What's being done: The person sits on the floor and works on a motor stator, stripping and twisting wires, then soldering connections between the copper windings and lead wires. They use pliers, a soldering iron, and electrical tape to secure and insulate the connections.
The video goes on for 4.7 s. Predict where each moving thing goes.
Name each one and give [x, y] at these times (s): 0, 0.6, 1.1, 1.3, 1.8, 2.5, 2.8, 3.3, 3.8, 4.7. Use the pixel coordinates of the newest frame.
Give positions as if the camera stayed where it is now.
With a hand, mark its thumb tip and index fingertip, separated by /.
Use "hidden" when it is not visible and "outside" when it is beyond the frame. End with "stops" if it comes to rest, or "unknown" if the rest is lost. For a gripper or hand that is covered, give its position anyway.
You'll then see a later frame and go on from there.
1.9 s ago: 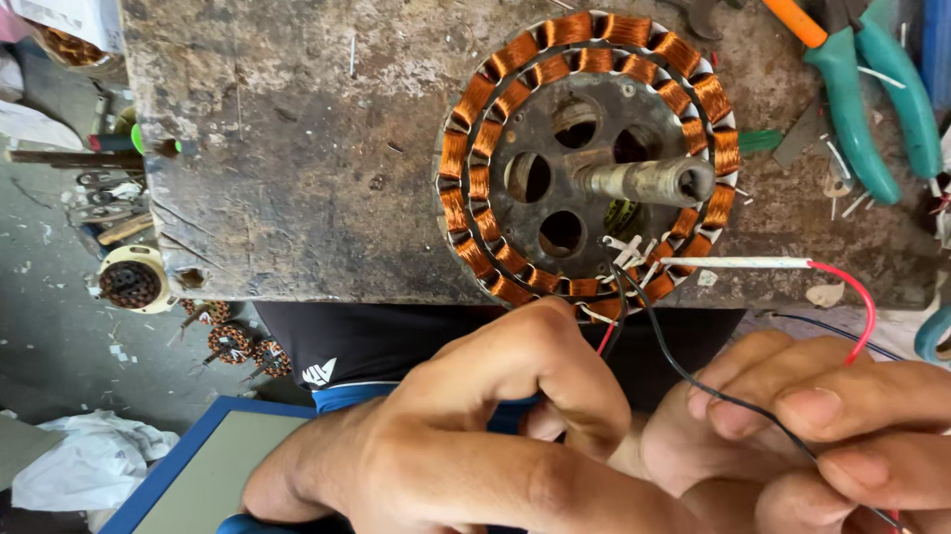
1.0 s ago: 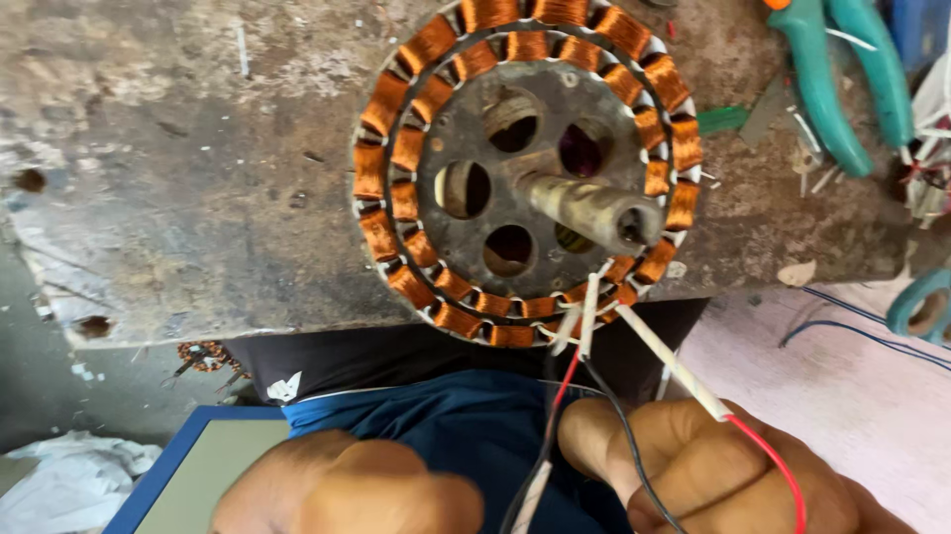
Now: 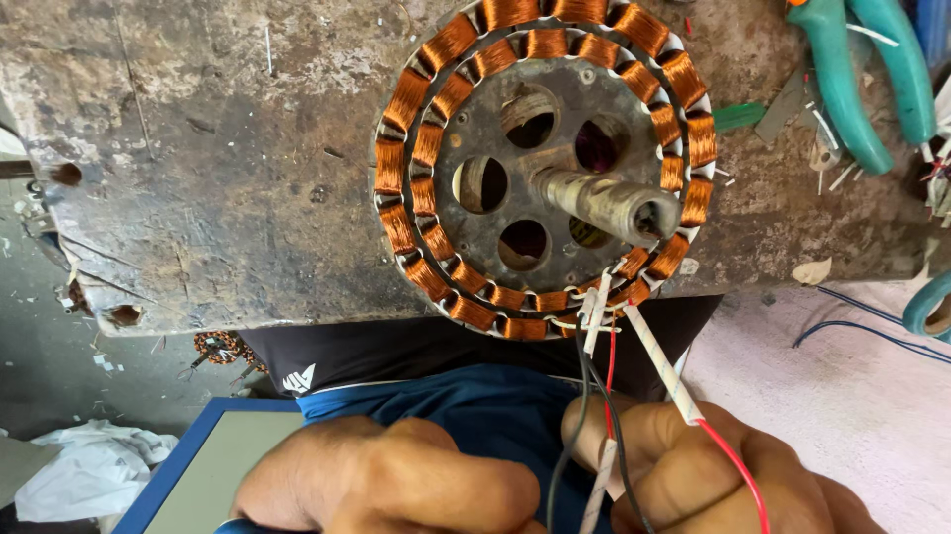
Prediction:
red and black lead wires with white sleeves: [632, 423] [604, 404] outside outside outside outside outside outside outside outside
left hand: outside [563, 524]/[550, 511] unknown
right hand: [703, 502]/[696, 516] [671, 481]/[657, 487] outside outside outside unknown

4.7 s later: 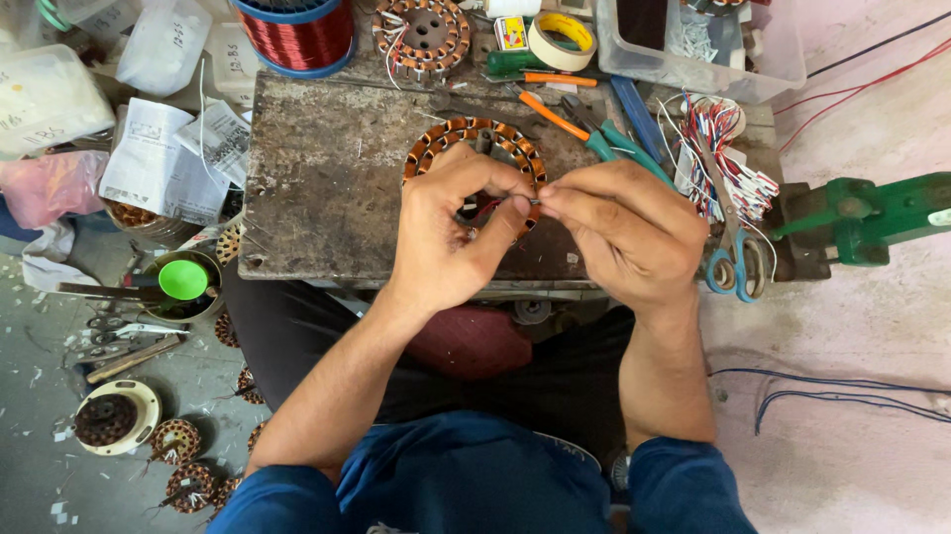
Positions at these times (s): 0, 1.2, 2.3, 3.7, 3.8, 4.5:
red and black lead wires with white sleeves: [528, 202] [550, 206] [564, 204] [563, 203] [561, 166] [504, 169]
left hand: [518, 203]/[526, 197] [543, 208]/[552, 190] [552, 214]/[560, 199] [542, 189]/[548, 179] [539, 160]/[539, 151] [553, 106]/[548, 108]
right hand: [547, 201]/[553, 192] [563, 215]/[563, 202] [562, 219]/[575, 210] [576, 200]/[573, 201] [590, 185]/[582, 186] [498, 214]/[504, 188]

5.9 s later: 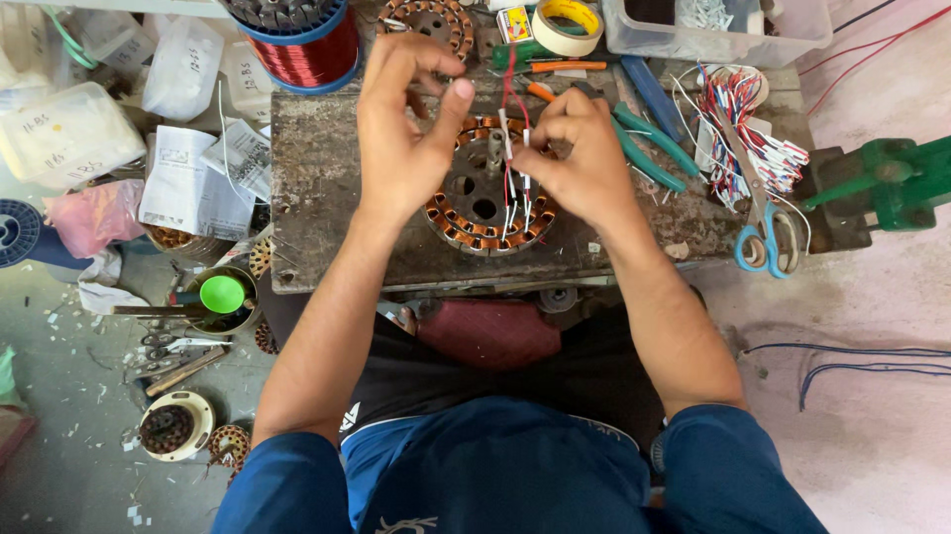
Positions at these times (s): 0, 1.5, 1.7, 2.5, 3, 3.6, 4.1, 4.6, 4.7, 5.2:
copper-wound motor stator: [489, 187] [489, 187] [489, 187] [489, 180] [496, 180] [493, 173] stops
red and black lead wires with white sleeves: [510, 126] [503, 118] [488, 104] [475, 131] [483, 131] [473, 130] [491, 123] [492, 129] stops
left hand: [465, 90]/[444, 78] [478, 161]/[467, 157] [466, 153]/[453, 147] [497, 230]/[494, 220] [520, 221]/[522, 195] [510, 220]/[495, 200] [508, 195]/[528, 161] [503, 201]/[522, 178] [503, 204]/[523, 181] [509, 203]/[520, 187]
right hand: [511, 159]/[528, 153] [528, 154]/[539, 108] [509, 130]/[518, 83] [514, 197]/[521, 184] [519, 180]/[526, 171] [530, 210]/[526, 184] [525, 207]/[538, 172] [534, 203]/[531, 186] [531, 206]/[529, 188] [540, 199]/[541, 187]

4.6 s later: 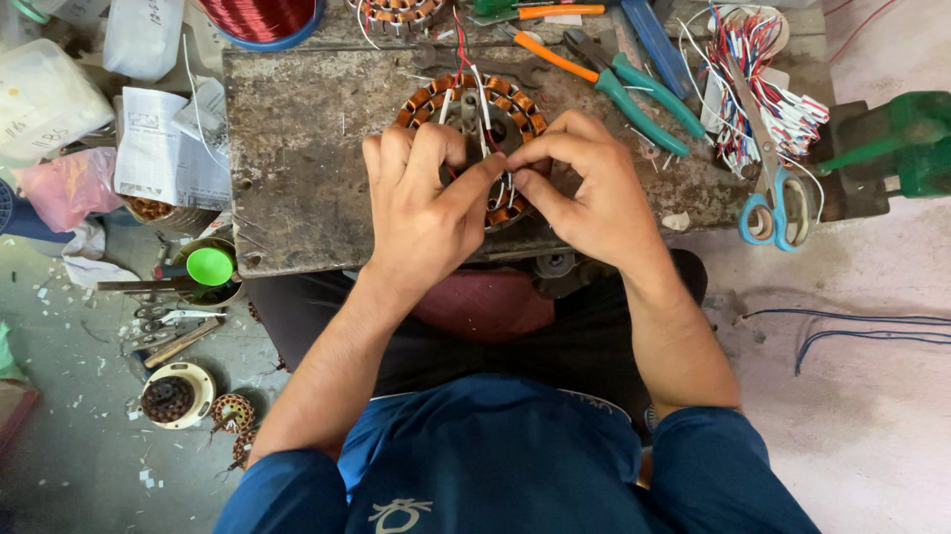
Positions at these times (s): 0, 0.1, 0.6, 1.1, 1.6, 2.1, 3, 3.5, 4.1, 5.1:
red and black lead wires with white sleeves: [467, 96] [467, 98] [466, 99] [474, 97] [470, 100] [472, 99] [488, 98] [482, 95] [500, 71] [467, 89]
left hand: [482, 182]/[502, 156] [482, 185]/[503, 159] [489, 184]/[500, 166] [505, 206]/[507, 174] [485, 188]/[479, 180] [500, 186]/[492, 160] [500, 188]/[487, 173] [440, 54]/[451, 40] [497, 66]/outside [470, 101]/[459, 40]
right hand: [518, 182]/[515, 162] [515, 186]/[512, 165] [524, 178]/[524, 166] [552, 156]/[560, 144] [547, 174]/[556, 164] [533, 185]/[533, 175] [547, 192]/[549, 181] [491, 191]/[505, 179] [494, 194]/[505, 181] [494, 192]/[505, 157]

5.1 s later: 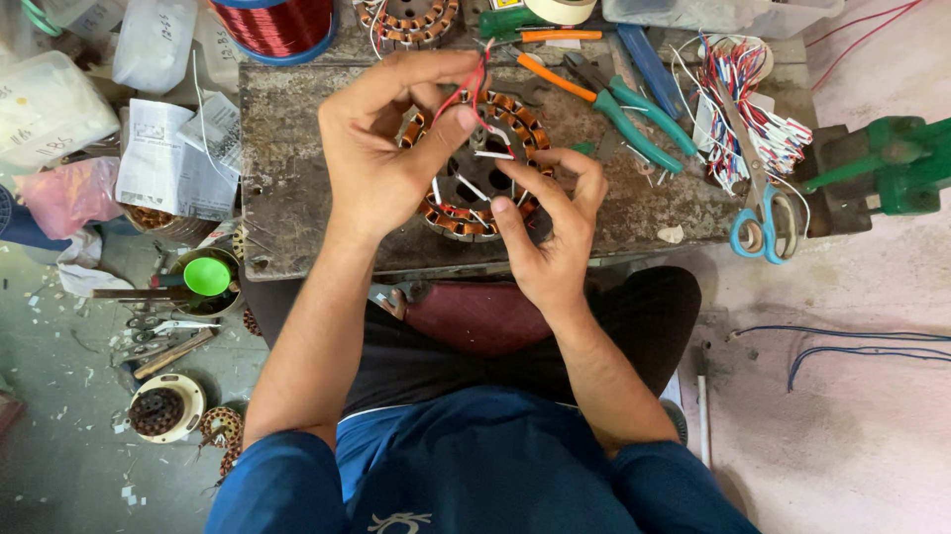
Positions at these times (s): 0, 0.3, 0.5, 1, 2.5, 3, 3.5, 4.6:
red and black lead wires with white sleeves: [473, 104] [491, 87] [476, 87] [462, 105] [441, 142] [426, 144] [423, 143] [442, 136]
left hand: [475, 115]/[466, 59] [475, 99]/[482, 50] [468, 95]/[470, 47] [442, 103]/[439, 73] [479, 221]/[473, 204] [480, 227]/[470, 215] [476, 217]/[467, 210] [485, 244]/[474, 204]
right hand: [494, 202]/[506, 169] [495, 202]/[517, 159] [495, 204]/[516, 159] [495, 210]/[505, 182] [485, 216]/[489, 207] [484, 214]/[485, 205] [482, 214]/[487, 202] [588, 238]/[609, 226]

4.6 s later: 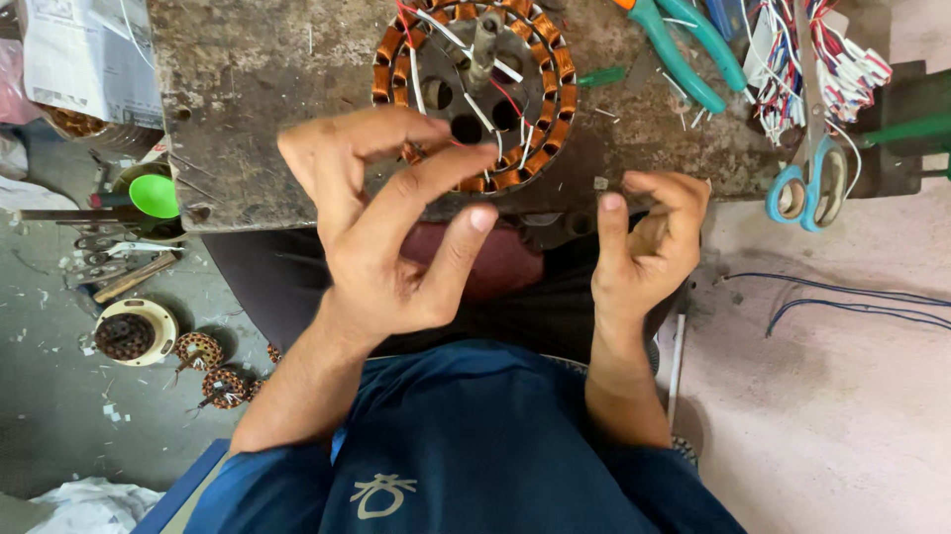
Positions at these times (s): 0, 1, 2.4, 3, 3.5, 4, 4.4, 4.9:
copper-wound motor stator: [474, 92] [485, 88] [473, 96] [459, 107] stops
red and black lead wires with white sleeves: [434, 44] [496, 41] [477, 97] [477, 97] [477, 97] [477, 97] [477, 97] hidden
workbench drawer: hidden hidden hidden [468, 239] [468, 239] [517, 220] [505, 192] [538, 249]
left hand: [487, 202]/[476, 150] [498, 136]/[486, 122] [477, 180]/[458, 150] [482, 486]/[472, 401] outside/[540, 472] [494, 355]/[507, 334] [457, 312]/[481, 282] [348, 329]/[342, 329]
right hand: [607, 190]/[635, 175] [521, 132]/[539, 126] [592, 175]/[618, 164] [538, 265]/[554, 255] [489, 278]/[495, 254] [591, 151]/[613, 138] [599, 143]/[617, 123] [519, 315]/[524, 298]

